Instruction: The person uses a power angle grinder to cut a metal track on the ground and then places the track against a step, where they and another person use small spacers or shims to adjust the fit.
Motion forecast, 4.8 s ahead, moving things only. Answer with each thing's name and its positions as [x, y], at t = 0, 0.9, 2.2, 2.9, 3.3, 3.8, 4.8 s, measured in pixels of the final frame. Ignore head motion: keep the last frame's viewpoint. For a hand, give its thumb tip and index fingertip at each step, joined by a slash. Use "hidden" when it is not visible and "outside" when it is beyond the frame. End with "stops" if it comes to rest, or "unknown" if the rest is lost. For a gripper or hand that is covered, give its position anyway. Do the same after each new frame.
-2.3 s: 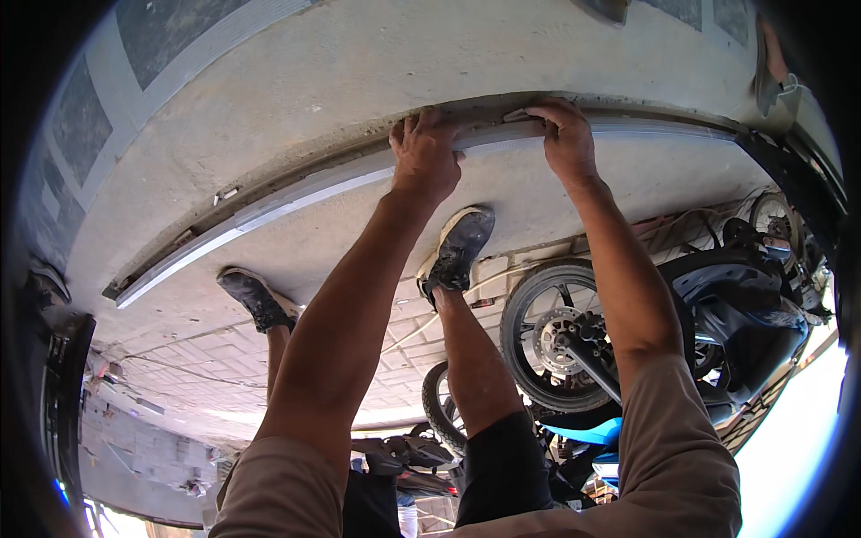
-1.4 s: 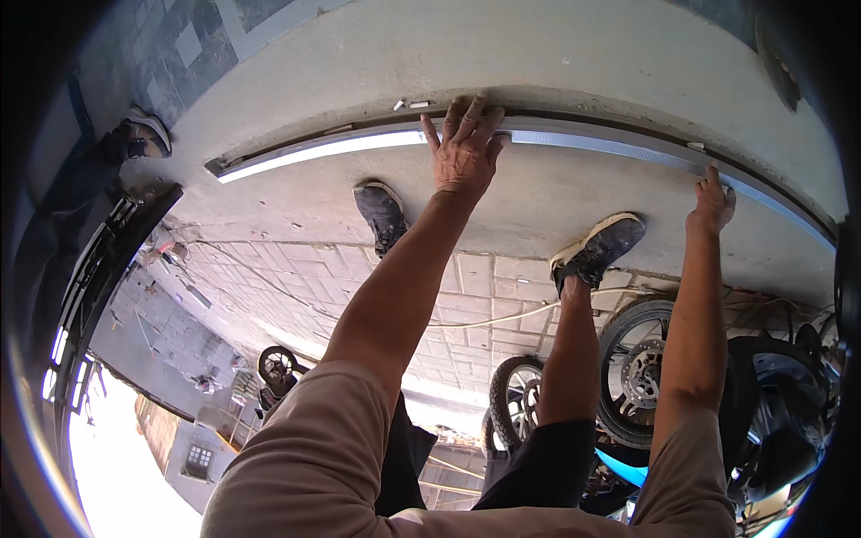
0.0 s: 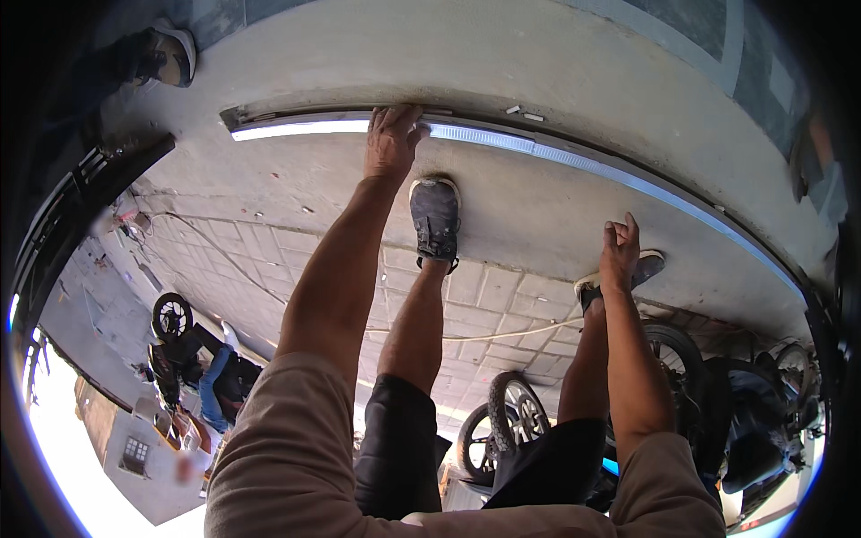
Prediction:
left hand: [427, 130]/[420, 109] [437, 236]/[436, 229] outside [211, 448]/[207, 440] [335, 459]/[336, 452] [293, 440]/[296, 435] [169, 375]/[172, 372]
right hand: [609, 222]/[626, 212] [619, 306]/[636, 277] [262, 393]/[270, 358] [150, 321]/[153, 312] [143, 335]/[145, 329] [163, 361]/[163, 351] [103, 304]/[104, 296]

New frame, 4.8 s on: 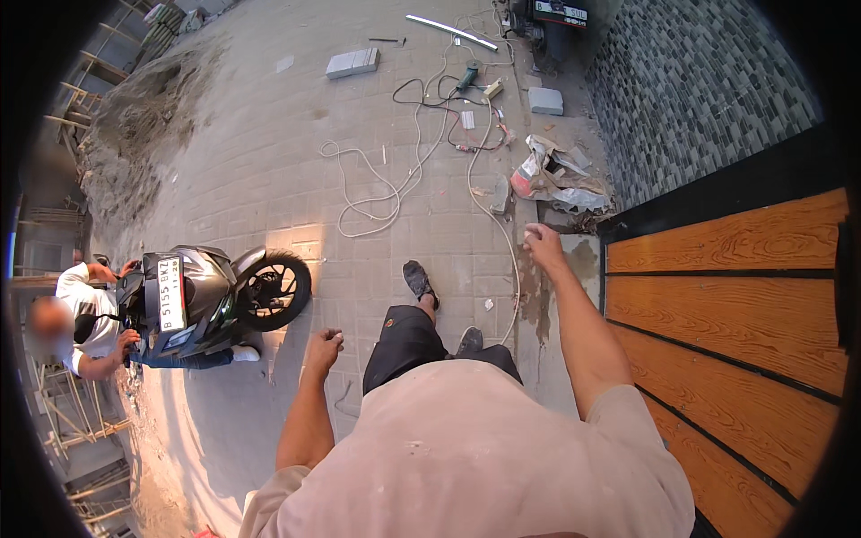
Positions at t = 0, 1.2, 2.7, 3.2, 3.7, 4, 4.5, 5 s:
left hand: [341, 333]/[341, 329] [295, 180]/[296, 180] [246, 51]/[247, 54] [243, 35]/[245, 38] outside outside outside outside
right hand: [525, 234]/[526, 228] [467, 59]/[466, 60] outside outside outside outside outside outside

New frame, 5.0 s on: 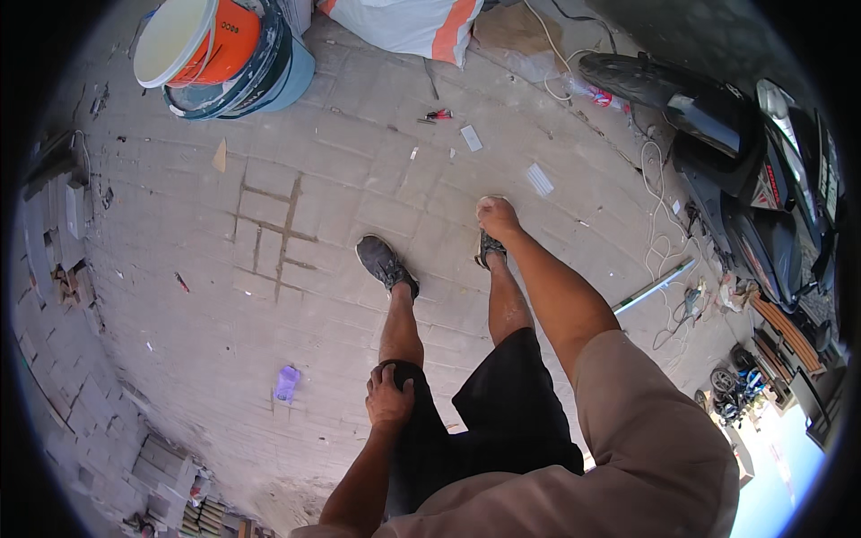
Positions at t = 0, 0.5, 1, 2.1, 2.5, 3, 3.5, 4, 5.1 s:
small white tile piece: [471, 137] [472, 135] [418, 263] [196, 464] [155, 425] [100, 416] [122, 411] [109, 419] [169, 476]
left hand: [412, 381]/[392, 367] [432, 370]/[412, 363] [420, 365]/[406, 358] [206, 454]/[209, 450] [166, 411]/[168, 409] [106, 410]/[107, 406] [132, 412]/[140, 411] [113, 413]/[117, 411] [169, 471]/[170, 467]
right hand: [478, 210]/[477, 208] [479, 146]/[487, 137] [433, 257]/[433, 248] [67, 166]/[70, 164] [41, 234]/[43, 230] [51, 223]/[50, 226] [40, 285]/[41, 284] [53, 309]/[53, 309] [109, 414]/[110, 414]

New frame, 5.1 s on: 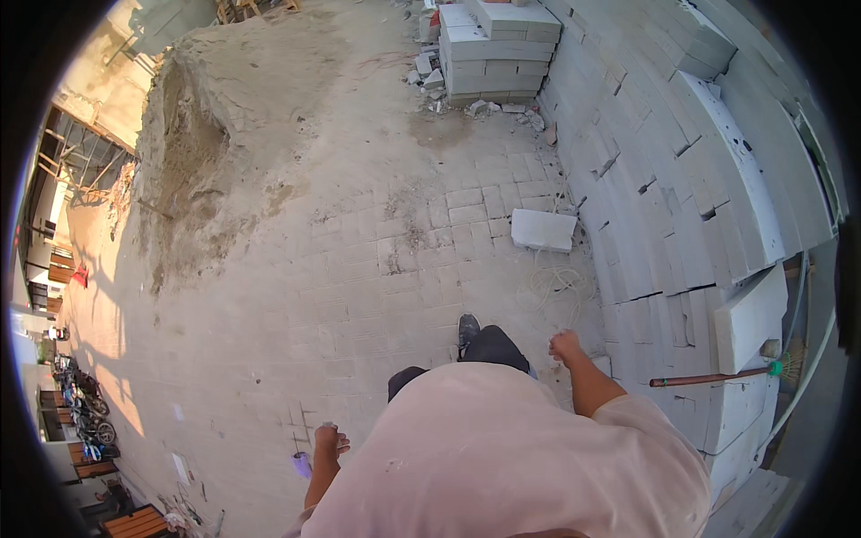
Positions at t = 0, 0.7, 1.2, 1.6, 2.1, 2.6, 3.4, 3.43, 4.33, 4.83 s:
small white tile piece: [330, 426] [283, 304] [274, 197] [268, 174] [297, 116] [303, 54] hidden hidden hidden [304, 42]
beige tile shard: hidden hidden hidden hidden hidden hidden hidden hidden [394, 12] outside
left hand: [336, 424]/[338, 424] [286, 302]/[290, 303] [275, 196]/[279, 197] [275, 171]/[275, 176] [301, 114]/[303, 118] [303, 53]/[304, 55] [347, 29]/[348, 32] [347, 28]/[348, 32] [340, 24]/[341, 26] [306, 42]/[307, 44]
right hand: [550, 339]/[548, 339] [479, 240]/[481, 241] [452, 188]/[452, 190] [434, 92]/[436, 94] [447, 109]/[445, 111] [412, 33]/[413, 36] [406, 39]/[408, 41] [406, 39]/[408, 41] [399, 12]/[400, 10] outside

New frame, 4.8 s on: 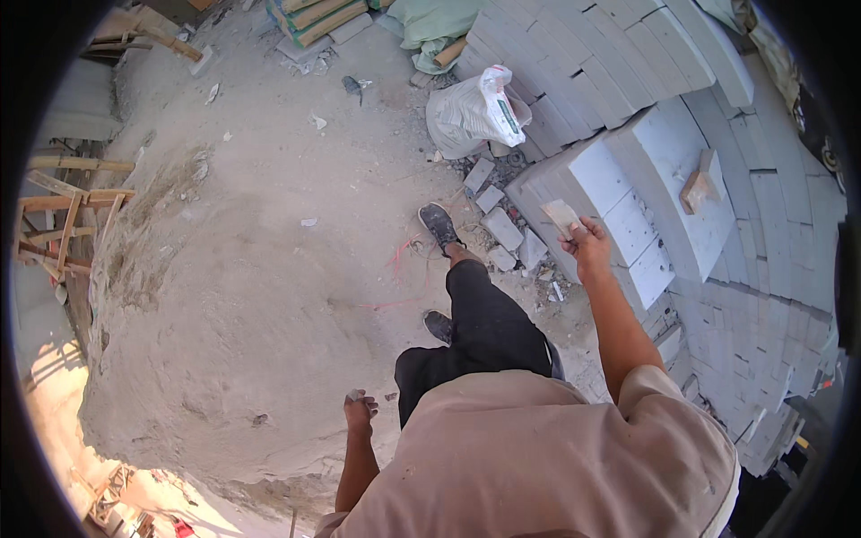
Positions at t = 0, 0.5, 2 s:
small white tile piece: [357, 394] hidden [472, 341]
beige tile shard: [561, 217] [680, 267] [698, 229]
left hand: [364, 394]/[365, 391] [359, 389]/[359, 386] [478, 339]/[477, 334]
right hand: [571, 221]/[576, 219] [680, 279]/[672, 276] [698, 241]/[693, 243]

